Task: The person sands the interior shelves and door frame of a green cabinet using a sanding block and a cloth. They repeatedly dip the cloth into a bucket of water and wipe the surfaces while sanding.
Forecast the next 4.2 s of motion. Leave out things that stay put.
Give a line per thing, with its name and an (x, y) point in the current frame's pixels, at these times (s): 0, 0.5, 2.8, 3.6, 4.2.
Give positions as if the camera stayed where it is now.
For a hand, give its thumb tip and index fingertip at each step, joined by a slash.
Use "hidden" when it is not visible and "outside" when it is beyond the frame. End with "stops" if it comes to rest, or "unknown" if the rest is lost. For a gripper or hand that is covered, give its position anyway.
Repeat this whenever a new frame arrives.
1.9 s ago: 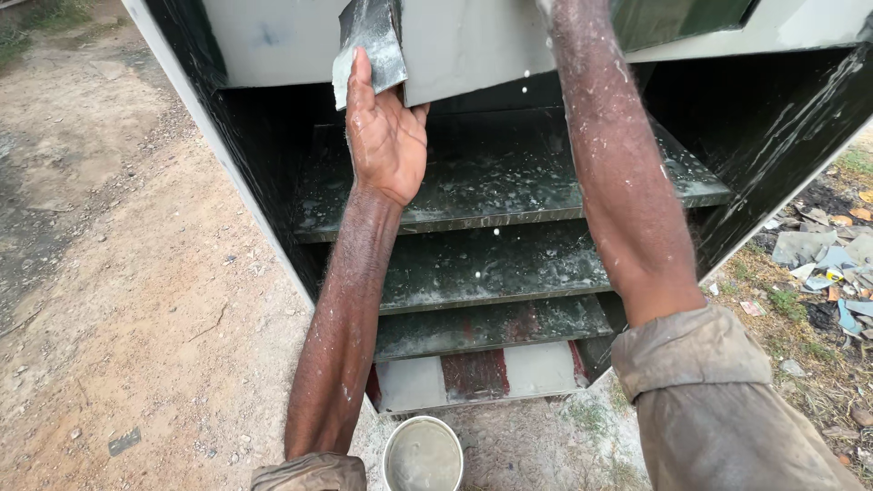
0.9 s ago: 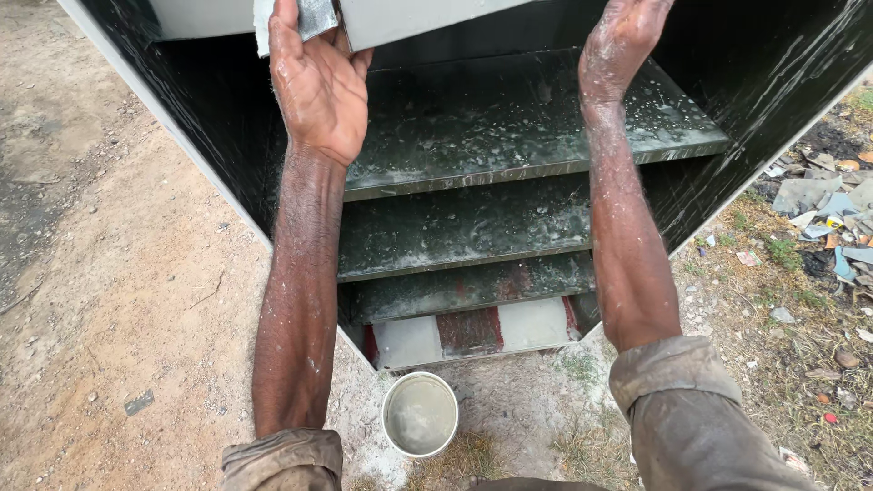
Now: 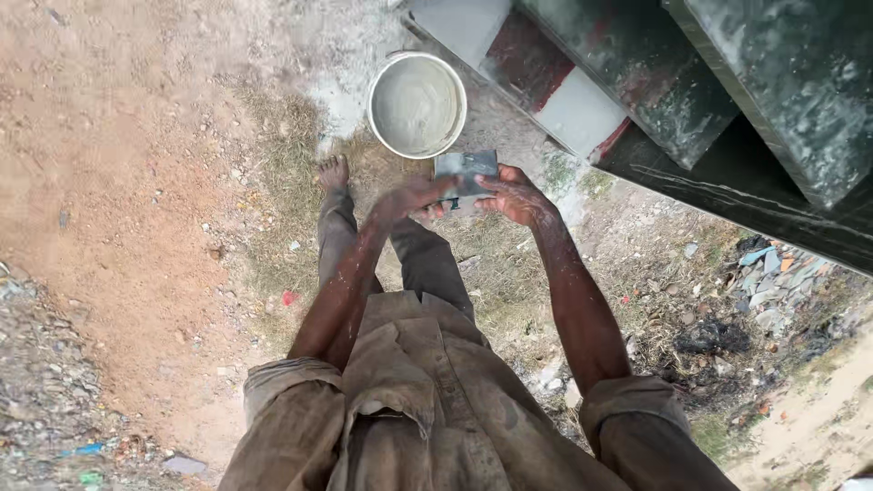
dark gray folded sandpaper: (467, 173) (435, 133) hidden outside hidden
left hand: (463, 180)/(456, 196) (426, 118)/(414, 114) unknown
right hand: (474, 173)/(466, 160) (436, 138)/(442, 130) unknown

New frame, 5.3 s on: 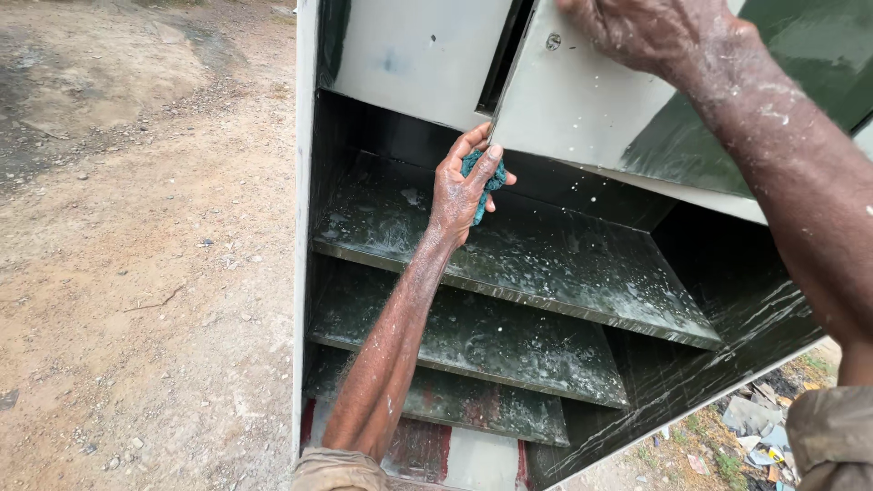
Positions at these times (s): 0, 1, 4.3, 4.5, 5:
teal cloth: (483, 177) (475, 180) (453, 178) (446, 177) (442, 178)
gray and green cabinet door: (675, 89) (645, 127) (568, 167) (579, 175) (508, 173)
left hand: (498, 150)/(492, 125) (447, 130)/(490, 120) (472, 134)/(495, 140) (468, 142)/(476, 152) (457, 147)/(457, 162)

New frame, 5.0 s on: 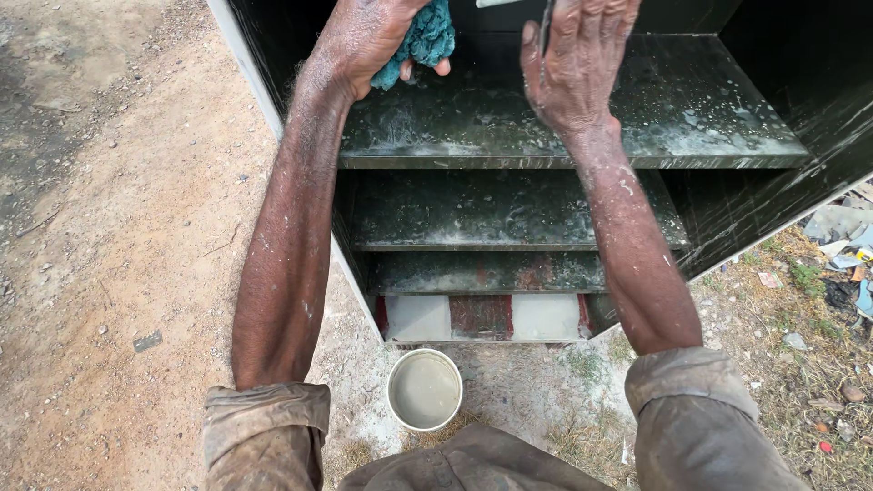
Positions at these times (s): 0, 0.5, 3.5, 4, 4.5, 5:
dark gray folded sandpaper: (547, 23) hidden (620, 2) (599, 8) (607, 145) outside
teal cloth: (423, 38) (547, 21) hidden outside (469, 90) (449, 5)
gray and green cabinet door: (505, 3) outside outside outside outside outside
left hand: outside/(437, 9) outside outside outside (460, 23)/(478, 25) outside
right hand: (540, 52)/(566, 3) outside outside outside (666, 117)/(634, 100) (652, 4)/outside

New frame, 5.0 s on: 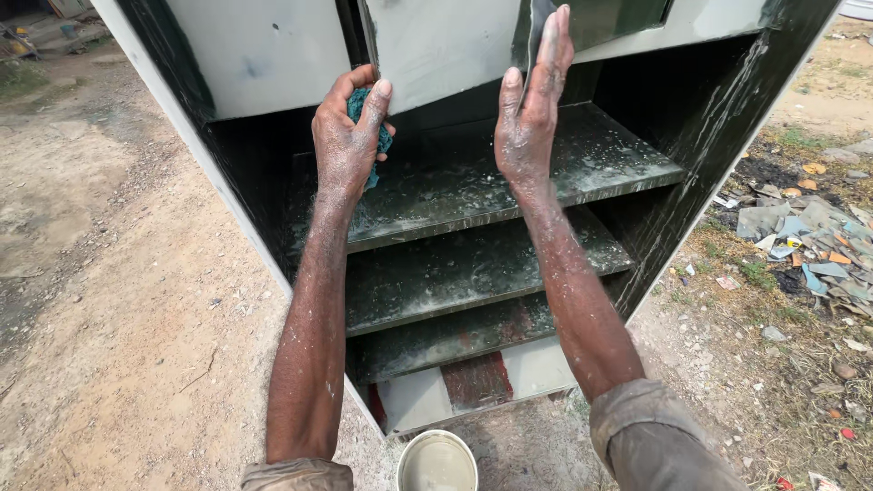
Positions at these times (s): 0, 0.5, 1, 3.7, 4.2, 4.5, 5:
dark gray folded sandpaper: (539, 34) outside (487, 45) hidden (392, 36) (408, 62) (457, 15)
teal cloth: (368, 125) (358, 133) (351, 135) (351, 123) (357, 128) (359, 129) (355, 120)
gray and green cabinet door: (511, 38) (513, 20) (514, 21) (518, 17) (517, 10) (516, 22) (531, 19)
left hand: (389, 86)/(375, 72) (374, 94)/(364, 83) (369, 95)/(359, 86) (363, 83)/(353, 66) (345, 74)/(357, 60) (351, 75)/(360, 59) (366, 73)/(357, 63)
right hand: (511, 98)/(547, 62) (447, 17)/outside (442, 48)/outside unknown

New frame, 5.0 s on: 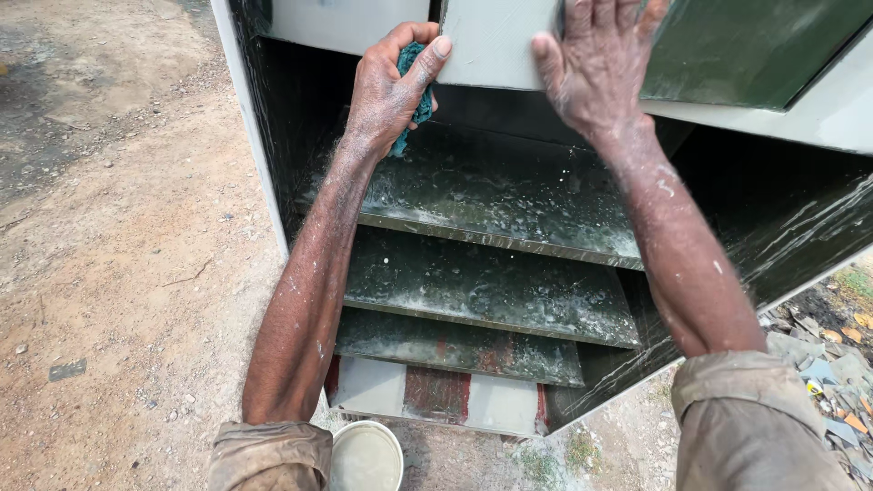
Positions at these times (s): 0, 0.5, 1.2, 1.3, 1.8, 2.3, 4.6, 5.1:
dark gray folded sandpaper: (563, 19) hidden hidden hidden (557, 65) outside hidden hidden
teal cloth: (415, 89) (406, 97) (399, 101) (397, 102) (402, 104) (398, 103) (406, 92) (429, 100)
gray and green cabinet door: (641, 49) (618, 54) (628, 28) (630, 28) (628, 28) (623, 34) (650, 8) (648, 17)
left hand: (444, 44)/(440, 32) (435, 55)/(430, 43) (429, 59)/(423, 53) (427, 58)/(420, 54) (429, 59)/(424, 53) (428, 58)/(422, 53) (437, 51)/(431, 43) (461, 63)/(456, 54)
right hand: (520, 43)/(564, 6) (527, 59)/outside outside outside (507, 50)/(586, 8) outside outside outside

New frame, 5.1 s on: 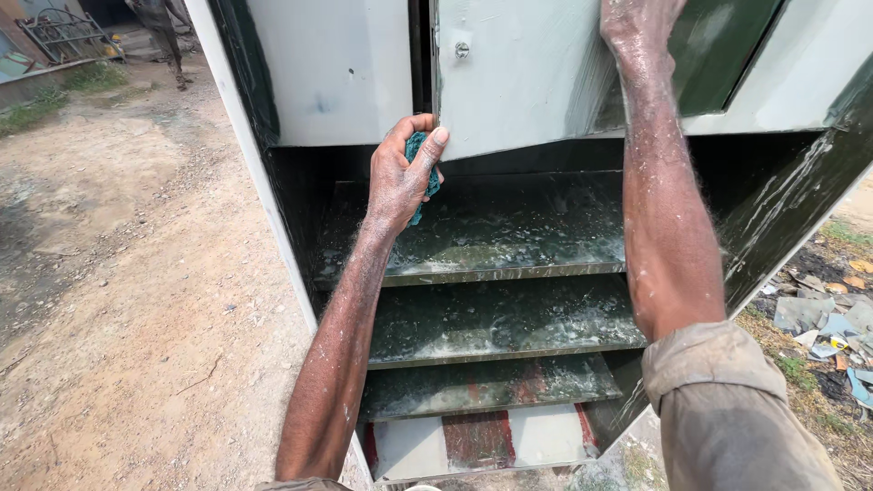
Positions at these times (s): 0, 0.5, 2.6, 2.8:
teal cloth: (423, 166) (422, 172) (410, 181) (407, 178)
gray and green cabinet door: (593, 65) (581, 99) (567, 113) (574, 99)
left hand: (446, 132)/(437, 124) (439, 133)/(444, 128) (442, 151)/(433, 131) (439, 148)/(429, 131)
right hand: outside (452, 108)/(470, 57) (519, 123)/(566, 71) (518, 130)/(557, 77)

